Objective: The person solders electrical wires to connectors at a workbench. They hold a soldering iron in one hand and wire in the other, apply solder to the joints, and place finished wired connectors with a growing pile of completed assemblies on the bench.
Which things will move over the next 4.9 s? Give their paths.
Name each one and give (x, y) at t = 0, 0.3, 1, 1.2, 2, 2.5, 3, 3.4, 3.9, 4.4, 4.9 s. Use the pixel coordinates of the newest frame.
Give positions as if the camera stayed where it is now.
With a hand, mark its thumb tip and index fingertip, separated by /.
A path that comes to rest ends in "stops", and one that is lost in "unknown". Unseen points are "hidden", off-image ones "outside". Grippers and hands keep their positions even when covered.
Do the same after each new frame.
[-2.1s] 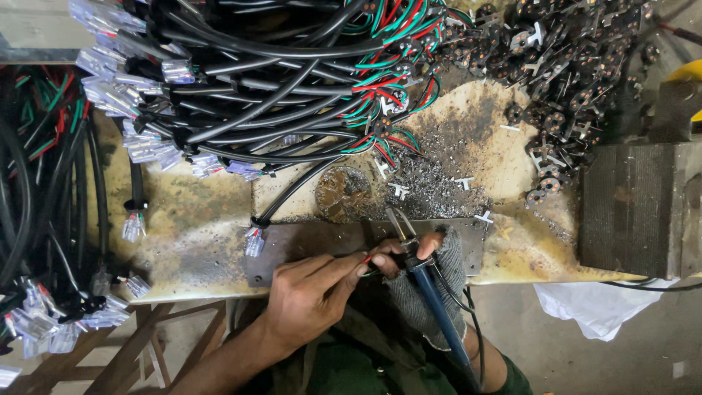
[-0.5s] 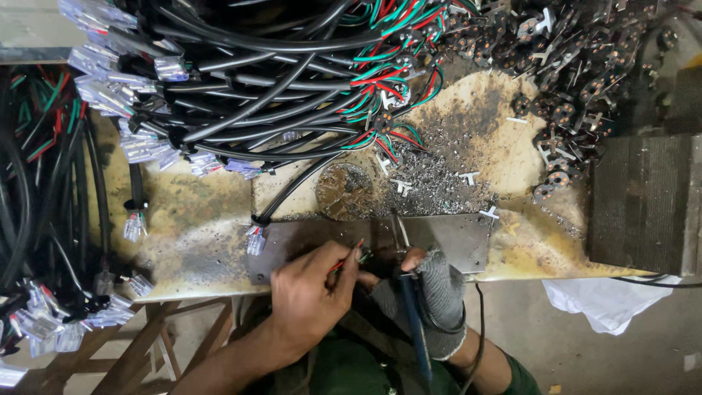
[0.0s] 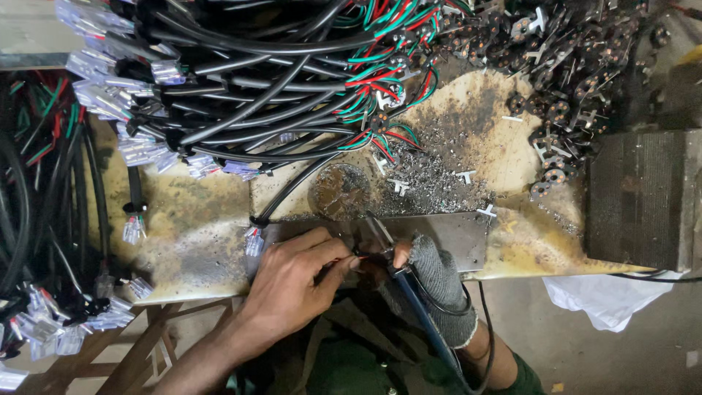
blue-handled soldering iron: (408, 294) (413, 299) (420, 324) (415, 332) (425, 325) (430, 332) (415, 328) (439, 322) (440, 325) (463, 270) (504, 178)
black cable with colored wires and clear plug: (351, 259) (340, 261) (327, 257) (328, 258) (326, 261) (328, 260) (326, 260) (327, 258) (329, 255) (327, 271) (325, 274)
left hand: (350, 268)/(346, 265) (353, 260)/(341, 261) (336, 256)/(322, 260) (337, 259)/(323, 260) (335, 258)/(322, 261) (338, 257)/(322, 262) (336, 258)/(319, 262) (336, 256)/(321, 260) (338, 255)/(323, 257) (341, 265)/(325, 267) (340, 268)/(324, 271)
right hand: (379, 273)/(395, 264) (383, 275)/(406, 255) (390, 293)/(396, 287) (394, 294)/(397, 291) (397, 286)/(401, 278) (397, 294)/(403, 287) (394, 291)/(400, 289) (408, 285)/(414, 286) (414, 294)/(417, 302) (420, 235)/(432, 229) (479, 137)/(519, 123)

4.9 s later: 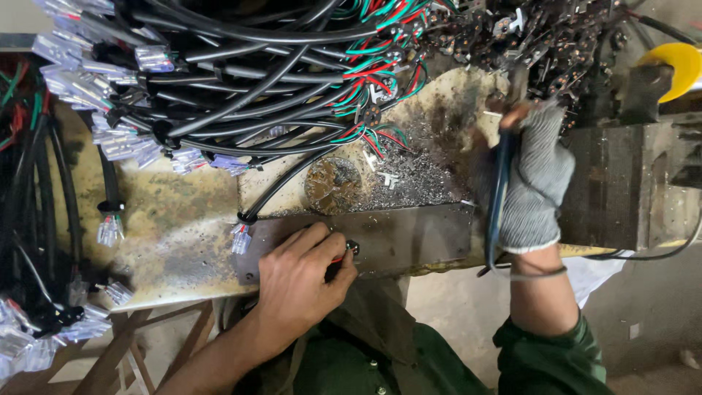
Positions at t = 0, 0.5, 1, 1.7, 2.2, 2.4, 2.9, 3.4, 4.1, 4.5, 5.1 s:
blue-handled soldering iron: (502, 165) (509, 142) (457, 248) (421, 268) (408, 272) (415, 271) (434, 282) (427, 280) (431, 275) (436, 255) (419, 264)
black cable with colored wires and clear plug: (336, 261) (338, 262) (340, 258) (339, 255) (338, 249) (344, 250) (345, 253) (348, 248) (346, 247) (310, 175) (227, 10)
small round black contact plate: hidden hidden (404, 224) hidden hidden hidden (394, 215) (394, 215) (394, 215) (394, 215) (388, 227)
left hand: (350, 254)/(335, 258) (355, 257)/(340, 261) (355, 252)/(341, 255) (352, 249)/(337, 252) (349, 246)/(333, 237) (343, 253)/(338, 242) (337, 262)/(341, 253) (338, 261)/(346, 249) (338, 258)/(342, 250) (396, 233)/(350, 128) (97, 239)/(59, 228)
right hand: (479, 126)/(516, 112) (556, 75)/(511, 102) (422, 217)/(450, 203) (372, 245)/(403, 234) (369, 246)/(398, 236) (371, 242)/(402, 233) (403, 246)/(423, 232) (392, 247)/(401, 239) (393, 239)/(410, 231) (434, 229)/(436, 225) (381, 234)/(409, 226)

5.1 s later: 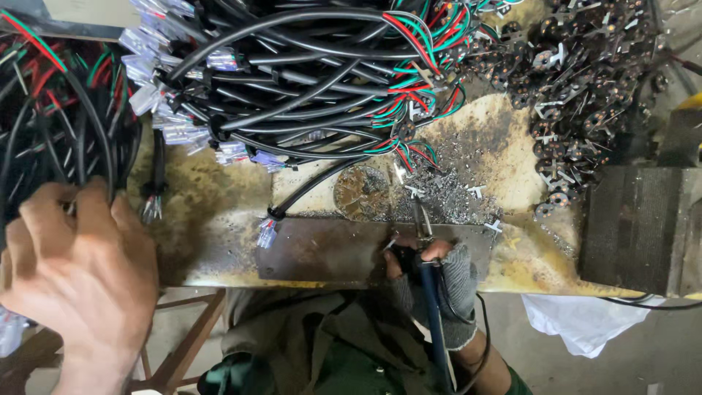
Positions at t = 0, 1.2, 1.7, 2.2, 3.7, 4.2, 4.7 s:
blue-handled soldering iron: (430, 291) (447, 291) (444, 283) (439, 300) (436, 301) (447, 337) (435, 350)
black cable with colored wires and clear plug: (101, 137) (370, 267) (379, 286) (358, 278) (363, 268) stops
small round black contact plate: (401, 248) hidden hidden hidden (381, 259) stops
left hand: (115, 224)/(81, 209) (371, 277)/(368, 271) (360, 293)/(371, 277) (361, 281)/(360, 270) (372, 269)/(369, 259) (375, 268)/(367, 261) (373, 272)/(365, 264)
right hand: (393, 254)/(423, 249) (385, 270)/(407, 259) (392, 285)/(428, 247) (387, 269)/(428, 262) (403, 287)/(432, 266) (422, 303)/(432, 295) (407, 313)/(415, 308)

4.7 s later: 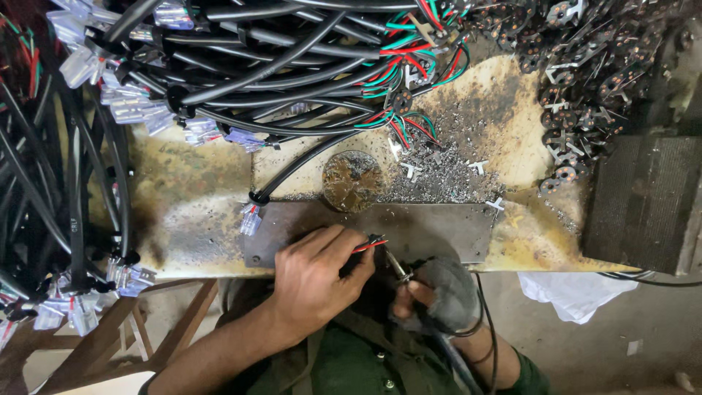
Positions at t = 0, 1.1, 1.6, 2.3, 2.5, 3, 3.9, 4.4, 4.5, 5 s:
blue-handled soldering iron: (433, 327) (447, 320) (459, 313) (421, 320) (448, 315) (444, 304) (460, 291) (419, 299) (421, 300) (434, 295)
black cable with colored wires and clear plug: (362, 248) (360, 244) (364, 245) (372, 250) (372, 250) (361, 260) (346, 230) (377, 252) (381, 270) (366, 259)
left hand: (369, 252)/(361, 245) (370, 247)/(357, 241) (371, 246)/(358, 244) (375, 255)/(363, 251) (377, 256)/(365, 250) (379, 261)/(376, 246) (359, 219)/(349, 226) (375, 262)/(372, 255) (384, 268)/(380, 262) (372, 259)/(363, 258)
right hand: (405, 290)/(412, 286) (413, 287)/(419, 287) (423, 277)/(432, 279) (393, 290)/(399, 274) (396, 276)/(405, 266) (390, 266)/(425, 261) (397, 257)/(438, 245) (424, 252)/(410, 260) (427, 250)/(410, 258) (391, 273)/(415, 261)

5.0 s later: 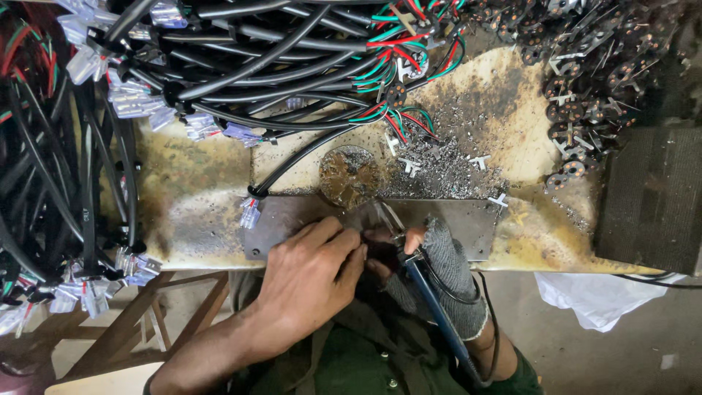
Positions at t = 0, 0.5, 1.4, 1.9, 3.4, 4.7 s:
blue-handled soldering iron: (428, 292) (431, 297) (446, 323) (439, 323) (515, 266) (506, 240)
black cable with colored wires and clear plug: (353, 252) (345, 255) (341, 251) (340, 254) stops
left hand: (359, 252)/(350, 251) (355, 255)/(346, 249) (352, 250)/(336, 251) (352, 253)/(336, 253) stops
right hand: (384, 268)/(408, 256) (397, 264)/(422, 249) (400, 286)/(410, 291) (407, 294)/(411, 290) (527, 202)/(520, 202) (455, 197)/(504, 186)

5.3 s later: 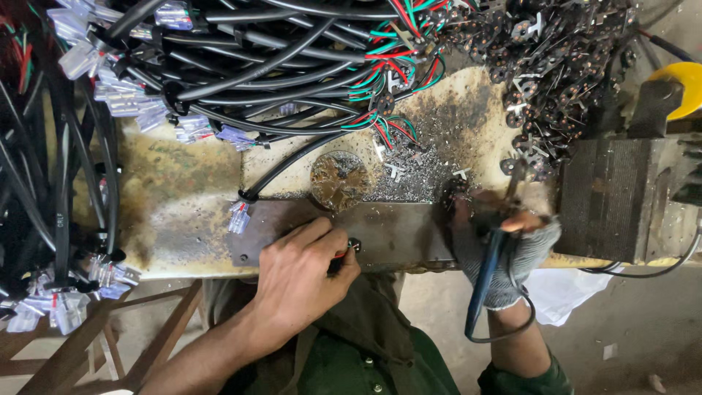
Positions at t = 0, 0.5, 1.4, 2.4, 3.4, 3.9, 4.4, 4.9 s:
blue-handled soldering iron: (491, 255) (470, 269) (448, 256) (429, 261) (423, 268) (453, 252) (444, 254) (436, 261)
black cable with colored wires and clear plug: (338, 256) (338, 258) (356, 238) (151, 51) (209, 63) stops
black cable with colored wires and clear plug: hidden hidden hidden hidden hidden (348, 259) (367, 245) (353, 239)
small round black contact plate: (353, 245) (352, 247) (364, 229) hidden hidden hidden hidden hidden
small round black contact plate: (457, 189) (444, 233) (401, 220) (387, 221) (376, 224) stops
left hand: (351, 252)/(336, 255) (351, 256)/(336, 256) (362, 240)/(348, 242) (297, 114)/(334, 25) (14, 304)/outside (337, 283)/(324, 280) (364, 254)/(359, 247) (350, 241)/(349, 231)
right hand: (465, 205)/(489, 208) (458, 243)/(456, 223) (394, 236)/(439, 213) (380, 233)/(420, 220) (380, 239)/(409, 232) (388, 237)/(419, 222) (387, 235)/(431, 220) (377, 246)/(410, 231)

